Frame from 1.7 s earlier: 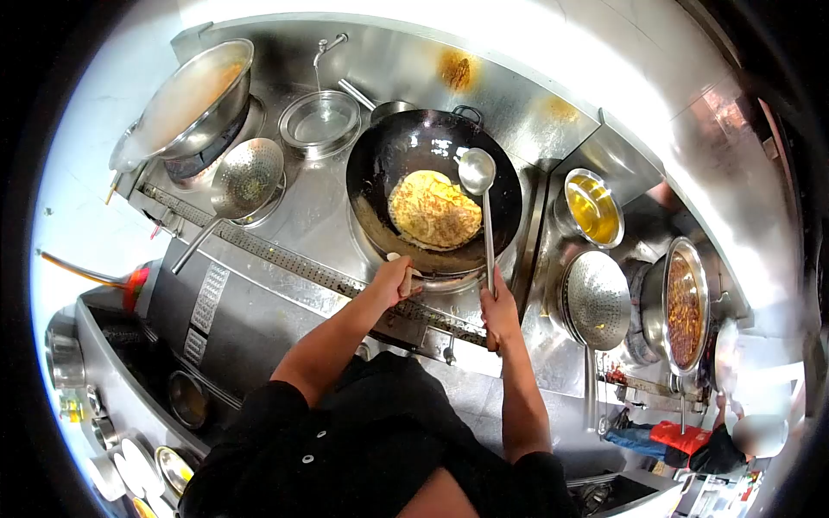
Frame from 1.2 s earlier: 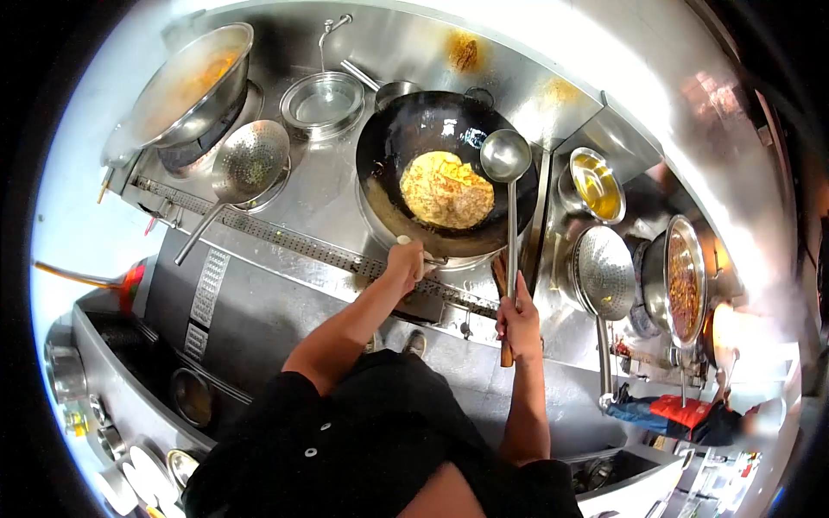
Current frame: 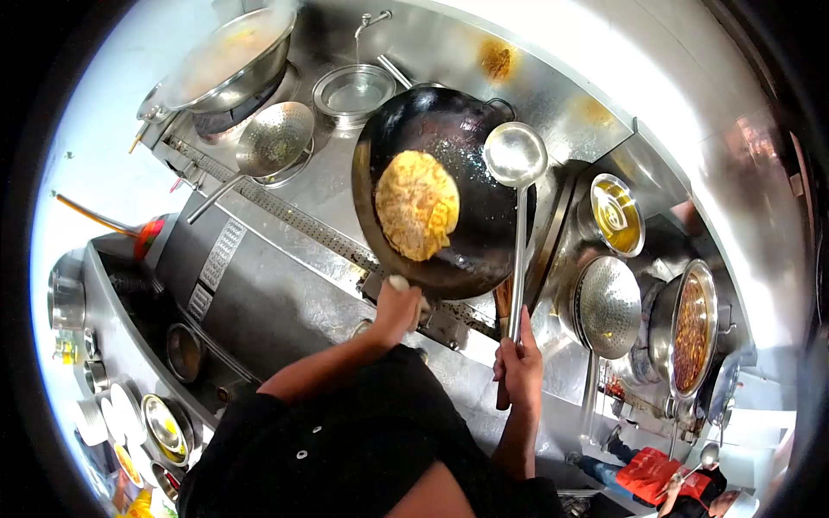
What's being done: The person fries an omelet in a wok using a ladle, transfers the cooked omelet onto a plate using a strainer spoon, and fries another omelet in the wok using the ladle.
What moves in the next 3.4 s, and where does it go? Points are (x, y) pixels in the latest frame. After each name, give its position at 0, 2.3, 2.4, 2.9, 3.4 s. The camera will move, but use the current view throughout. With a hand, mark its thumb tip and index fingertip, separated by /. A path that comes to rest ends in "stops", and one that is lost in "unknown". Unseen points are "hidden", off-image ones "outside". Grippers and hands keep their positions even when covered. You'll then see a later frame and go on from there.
black wok: (443, 192) (447, 175) (458, 171) (475, 176) (441, 212)
long steel ladle: (521, 236) (517, 245) (484, 253) (480, 265) (529, 274)
yellow omelet: (417, 205) (443, 197) (448, 187) (476, 189) (460, 207)
small beige cloth: (407, 294) (419, 254) (413, 245) (410, 246) (373, 310)
left hand: (414, 292)/(414, 289) (426, 238)/(427, 247) (426, 235)/(426, 240) (423, 232)/(426, 240) (379, 304)/(381, 297)
right hand: (505, 342)/(524, 311) (479, 332)/(484, 334) (458, 342)/(464, 346) (456, 346)/(464, 345) (483, 372)/(487, 376)

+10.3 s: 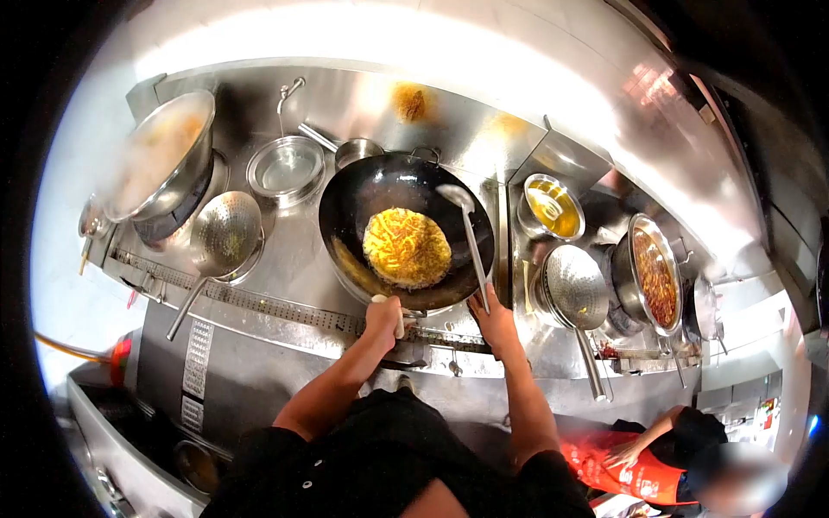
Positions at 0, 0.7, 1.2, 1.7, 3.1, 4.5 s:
black wok: (407, 233) (411, 224) (411, 234) (411, 236) (409, 253) (406, 277)
long steel ladle: (473, 246) (461, 281) (461, 294) (480, 268) (487, 260) (488, 268)
yellow omelet: (407, 247) (413, 236) (416, 241) (382, 252) (415, 238) (437, 246)
small beige cloth: (392, 315) (394, 299) (373, 321) (396, 323) (396, 357) (377, 392)
left hand: (397, 300)/(399, 305) (398, 288)/(397, 294) (373, 296)/(374, 301) (401, 316)/(400, 319) (405, 355)/(405, 356) (380, 370)/(385, 369)
right hand: (484, 310)/(493, 282) (456, 363)/(470, 342) (459, 383)/(472, 364) (481, 376)/(485, 354) (492, 361)/(493, 338) (498, 367)/(498, 343)

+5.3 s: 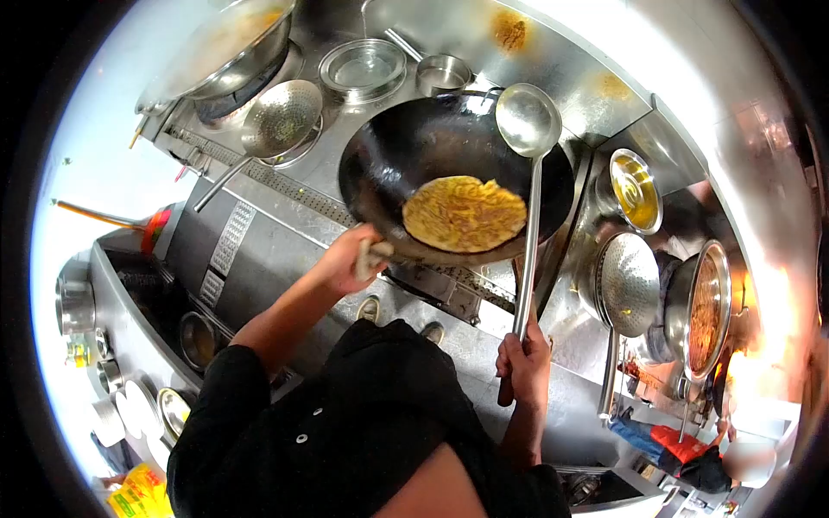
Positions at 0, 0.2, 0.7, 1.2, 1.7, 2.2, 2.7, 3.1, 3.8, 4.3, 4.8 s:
black wok: (453, 176) (469, 166) (479, 149) (481, 145) (493, 148) (492, 149) (468, 151) (441, 169) (481, 148) (451, 182) (457, 201)
long steel ladle: (534, 218) (520, 223) (518, 215) (501, 192) (644, 212) (663, 232) (552, 258) (544, 202) (501, 197) (481, 214) (509, 230)
yellow omelet: (464, 214) (439, 182) (478, 166) (482, 154) (496, 154) (494, 155) (467, 160) (443, 179) (474, 157) (437, 198) (483, 190)
small beige cloth: (370, 256) (427, 261) (437, 217) (436, 216) (437, 222) (439, 227) (434, 224) (405, 257) (439, 222) (358, 279) (380, 303)
left hand: (378, 230)/(383, 236) (437, 261)/(438, 271) (445, 209)/(446, 216) (446, 207)/(444, 217) (446, 208)/(447, 218) (447, 208)/(449, 218) (441, 209)/(441, 222) (417, 253)/(419, 264) (443, 211)/(445, 218) (365, 254)/(370, 253) (377, 280)/(383, 283)
right hand: (509, 337)/(521, 304) (502, 326)/(512, 296) (518, 268)/(514, 258) (498, 234)/(497, 232) (626, 235)/(625, 234) (654, 268)/(653, 271) (571, 336)/(556, 315) (536, 262)/(538, 249) (478, 300)/(499, 279) (475, 339)/(494, 307) (489, 349)/(517, 316)

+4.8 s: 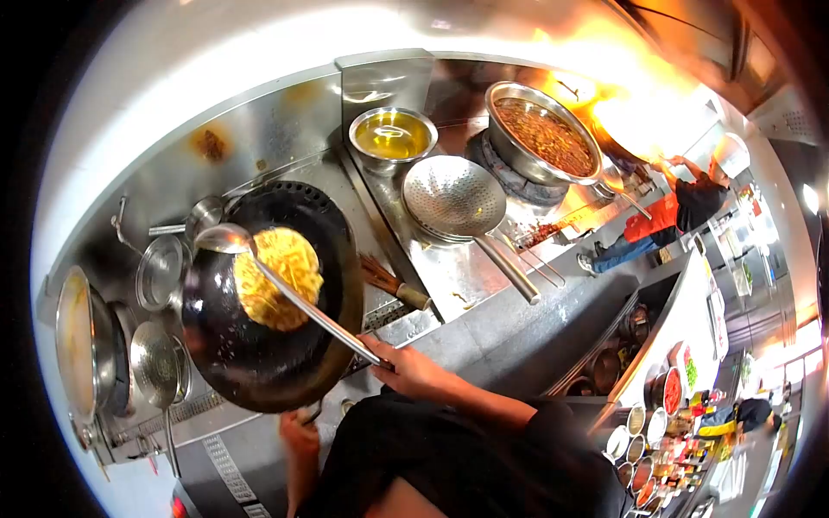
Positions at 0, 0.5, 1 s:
black wok: (272, 304) (266, 292) (249, 276)
long steel ladle: (291, 295) (302, 268) (289, 247)
yellow omelet: (277, 278) (260, 273) (241, 306)
small beige cloth: (307, 414) (315, 397) (306, 359)
left hand: (289, 404)/(294, 401) (311, 391)/(312, 390) (306, 349)/(300, 351)
right hand: (374, 371)/(364, 333) (376, 351)/(368, 316) (369, 341)/(354, 308)

